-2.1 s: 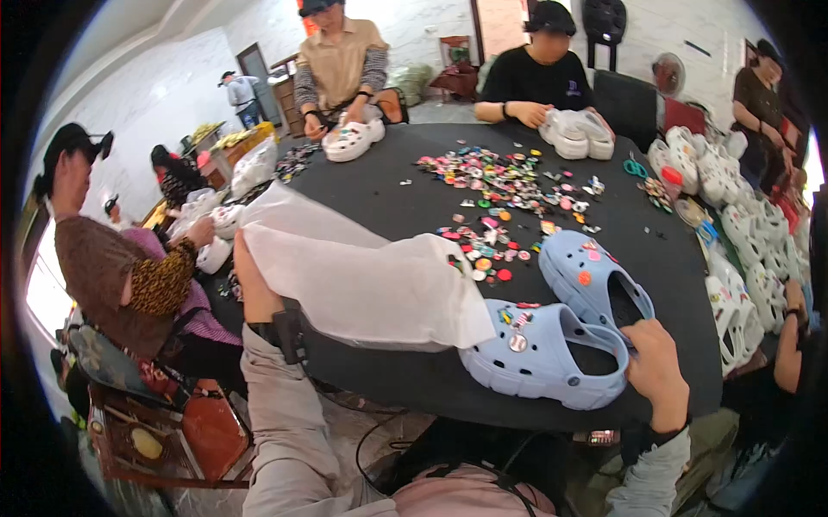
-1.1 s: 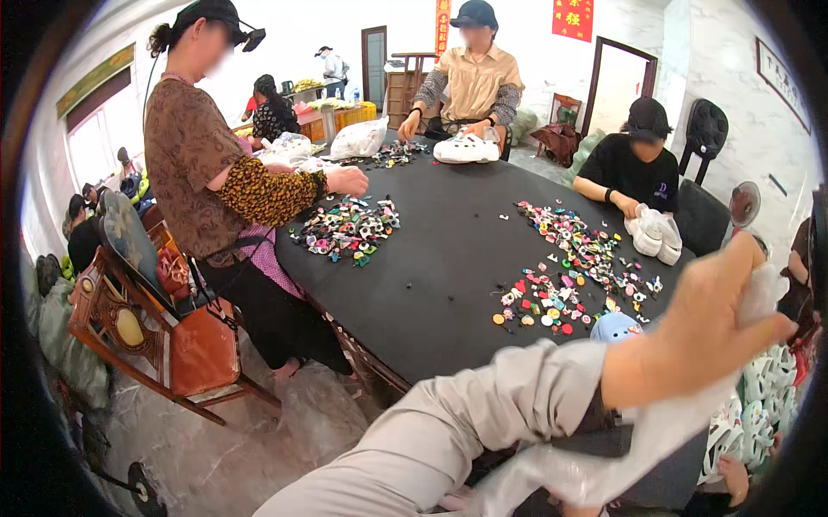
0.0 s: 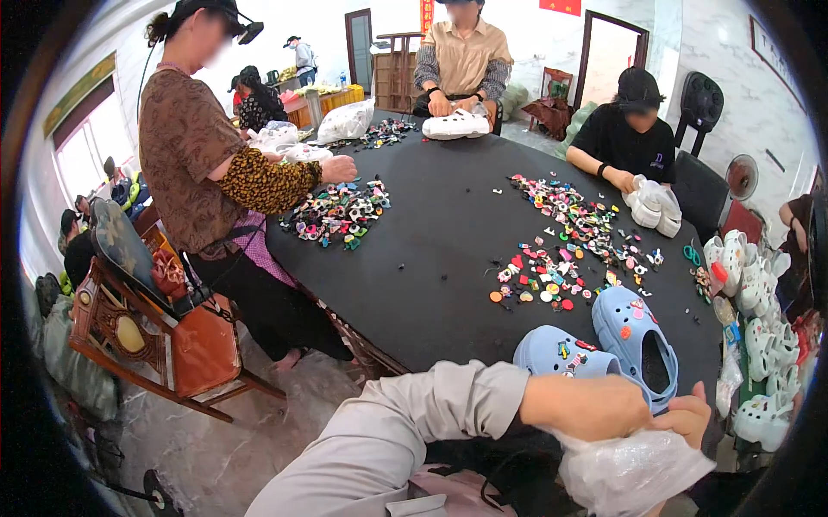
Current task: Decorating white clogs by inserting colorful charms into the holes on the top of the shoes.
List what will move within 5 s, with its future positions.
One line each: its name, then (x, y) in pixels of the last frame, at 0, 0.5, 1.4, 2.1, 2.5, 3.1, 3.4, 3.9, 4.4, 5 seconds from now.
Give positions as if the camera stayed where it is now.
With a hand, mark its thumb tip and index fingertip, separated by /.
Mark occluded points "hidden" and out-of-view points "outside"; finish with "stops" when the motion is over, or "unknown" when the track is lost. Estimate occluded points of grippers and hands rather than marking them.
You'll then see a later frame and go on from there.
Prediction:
white translucent plastic bag: (627, 472) (621, 465) (680, 419) (603, 391) (633, 385) (606, 389) (620, 385) (616, 389) (631, 382) (638, 374)
blue clog with baseball charm: (569, 362) (569, 362) (569, 362) (583, 381) (577, 384) (580, 378) (581, 377) (581, 379) (600, 374) (606, 373)
left hand: (612, 442)/(614, 433) (619, 468)/(632, 459) (601, 369)/(614, 329) (559, 348)/(556, 334) (556, 346)/(554, 331) (558, 348)/(554, 332) (560, 349)/(556, 334) (553, 343)/(547, 323) (596, 318)/(591, 289) (604, 326)/(603, 298)
right hand: (638, 430)/(653, 434) (653, 447)/(687, 428) (677, 419)/(704, 402) (600, 396)/(615, 365) (623, 426)/(647, 382) (597, 400)/(604, 379) (608, 415)/(618, 399) (604, 403)/(626, 381) (615, 394)/(649, 357) (639, 378)/(650, 348)

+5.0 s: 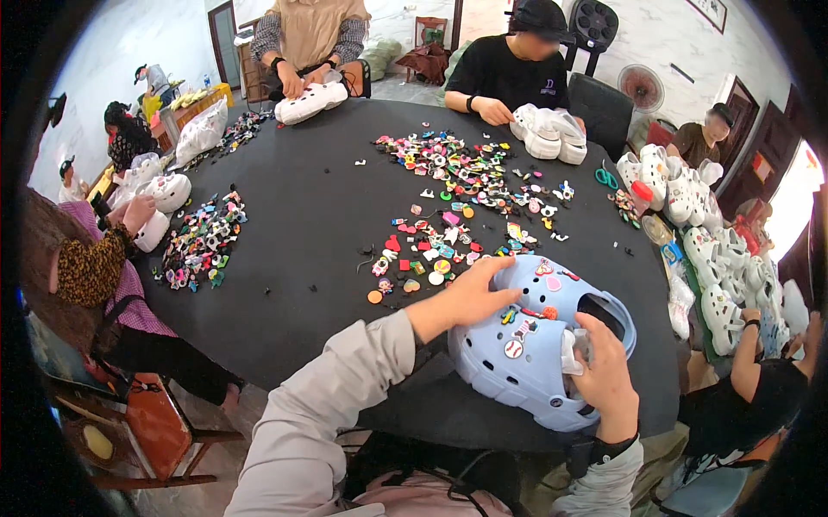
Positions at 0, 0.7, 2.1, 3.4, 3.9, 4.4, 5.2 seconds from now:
white translucent plastic bag: (573, 349) (579, 392) (568, 382) (570, 381) (564, 378) stops
blue clog with baseball charm: (530, 364) (528, 384) stops
blue clog with basketball charm: (567, 295) (559, 320) (570, 321) (573, 322) (582, 324) (585, 325) (589, 326)
yellow and white charm: hidden hidden hidden (515, 299) (554, 321) (524, 300) (540, 309)
left hand: (517, 296)/(509, 260) (409, 175)/(404, 154) (452, 259)/(451, 234) (498, 289)/(498, 286) (542, 316)/(550, 308) (515, 301)/(524, 296) (524, 311)/(539, 302)
right hand: (576, 352)/(581, 317) (571, 406)/(577, 355) (552, 391)/(571, 350) (556, 386)/(576, 349) (549, 389)/(572, 349) stops

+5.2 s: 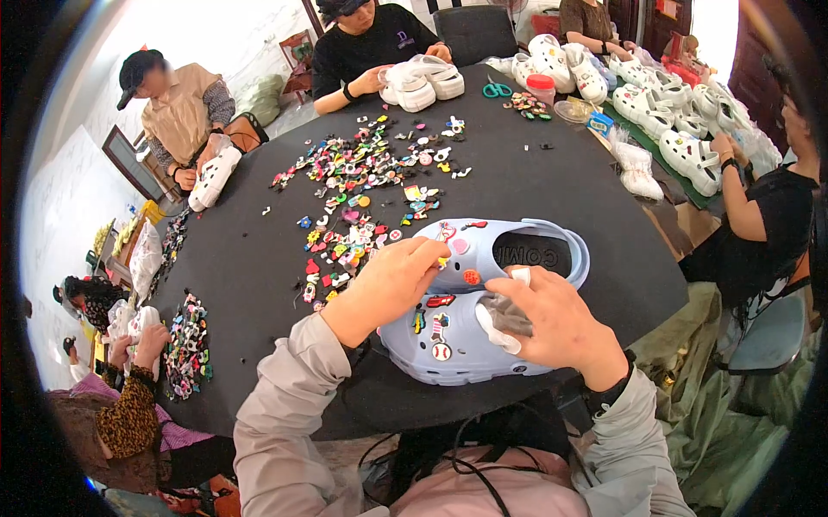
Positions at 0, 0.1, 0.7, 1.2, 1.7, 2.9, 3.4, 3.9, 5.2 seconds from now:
white translucent plastic bag: (503, 321) (502, 321) (505, 320) (505, 318) (503, 316) (503, 317) (501, 317) (499, 320) (693, 191)
blue clog with baseball charm: (463, 339) (463, 339) (476, 338) (476, 331) (474, 332) (469, 334) (468, 333) (466, 333) (676, 201)
blue clog with basketball charm: (495, 255) (497, 254) (483, 251) (477, 255) (477, 256) (482, 259) (483, 259) (482, 258) hidden
small white charm: hidden hidden hidden hidden (334, 276) (421, 338) (431, 332) (427, 338) hidden
left hand: (435, 269)/(442, 254) (437, 267)/(451, 250) (439, 292)/(447, 252) (347, 266)/(344, 254) (339, 288)/(335, 278) (415, 346)/(406, 335) (424, 343)/(423, 323) (433, 385)/(443, 348) (327, 344)/(323, 334)
right hand: (499, 334)/(493, 286) (500, 337)/(492, 289) (507, 333)/(500, 283) (508, 325)/(504, 278) (504, 326)/(502, 278) (498, 327)/(498, 281) (498, 328)/(497, 285) (500, 332)/(497, 287) (699, 190)/(697, 179)

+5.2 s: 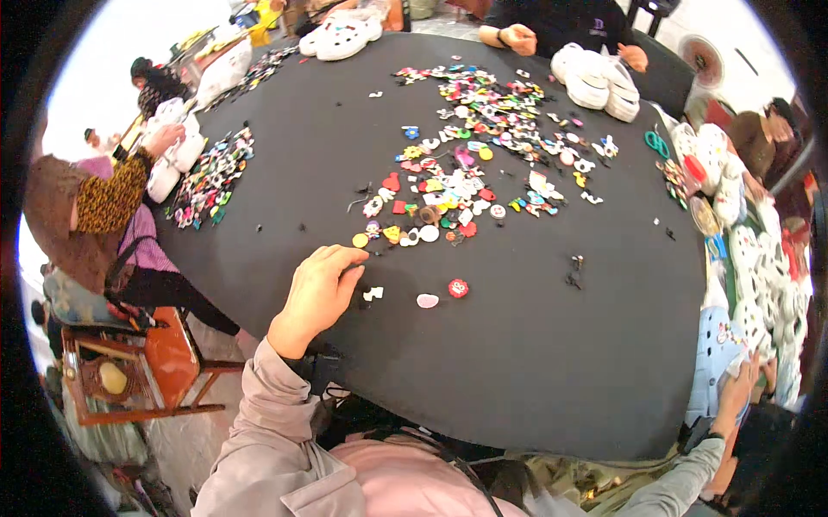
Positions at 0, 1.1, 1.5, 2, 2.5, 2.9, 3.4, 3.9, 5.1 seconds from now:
white translucent plastic bag: (734, 368) (716, 377) stops
blue clog with baseball charm: (715, 362) (698, 355) stops
left hand: (359, 271)/(361, 258) (363, 276)/(362, 259) (375, 239)/(376, 222) (415, 288)/(415, 266) (366, 317)/(388, 293) (356, 345)/(386, 292) (355, 319)/(372, 293) (358, 315)/(375, 293) (564, 483)/(576, 470)
right hand: (737, 372)/(742, 361) (592, 462)/(594, 465) (511, 490)/(513, 490) (496, 485)/(499, 483) (498, 481)/(499, 480) (481, 468)/(487, 465) (429, 500)/(434, 500) (445, 504)/(450, 505) outside

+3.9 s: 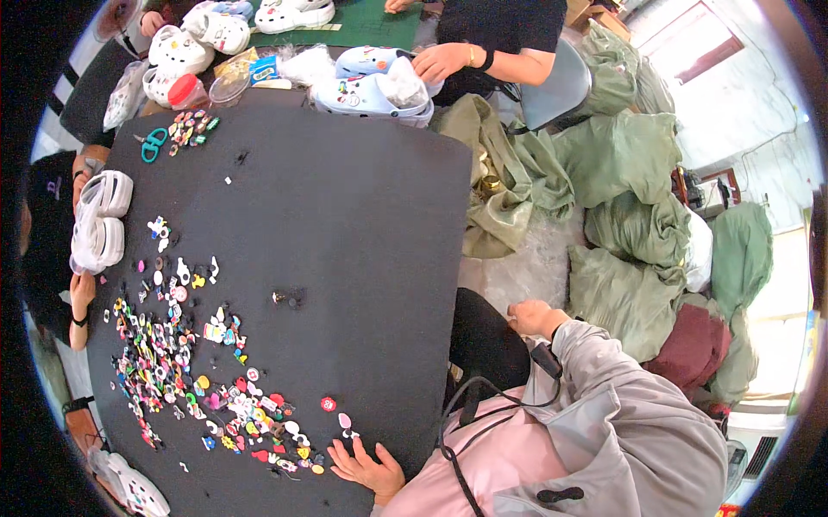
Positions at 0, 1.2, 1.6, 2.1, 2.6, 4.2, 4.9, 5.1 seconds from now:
empty green woven sack: (543, 174) (543, 174) (543, 174) (543, 174) (543, 174) (649, 122) (653, 10) (653, 24)
left hand: (375, 446)/(352, 439) (489, 287)/(477, 280) (437, 267)/(430, 270) (554, 192)/(537, 200) (564, 161)/(551, 163) (645, 139)/(636, 121) (648, 10)/(653, 13) (649, 47)/(644, 41)
right hand: (512, 325)/(512, 317) (598, 274)/(595, 275) (608, 209)/(607, 202) (632, 243)/(631, 245) (619, 239)/(616, 239) (664, 128)/(661, 118) (666, 144)/(665, 137) (661, 144)/(659, 140)

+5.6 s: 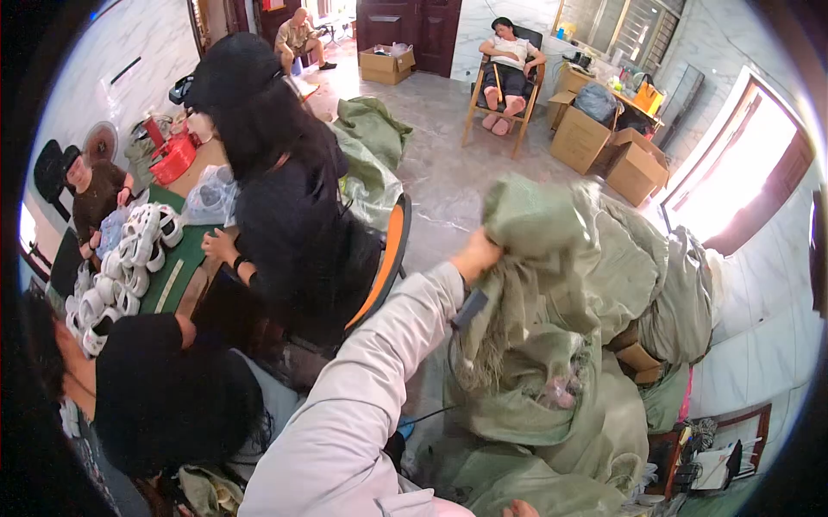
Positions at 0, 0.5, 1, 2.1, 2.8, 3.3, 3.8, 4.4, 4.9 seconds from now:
empty green woven sack: (524, 258) (367, 78) (444, 156) hidden hidden hidden hidden hidden hidden
green sack of pink clogs: (537, 388) (537, 388) (537, 388) (530, 390) (483, 427) (406, 465) (366, 498) outside outside
large green sack of white clogs: (530, 485) (530, 485) (530, 485) (505, 494) outside outside outside outside outside
left hand: (501, 240)/(501, 228) (389, 125)/(379, 118) (531, 341)/(530, 336) (453, 446)/(457, 432) (398, 467)/(402, 463) (350, 503)/(355, 499) outside outside outside
right hand: (509, 508)/(517, 501) (520, 493)/(526, 491) outside outside outside outside outside outside outside

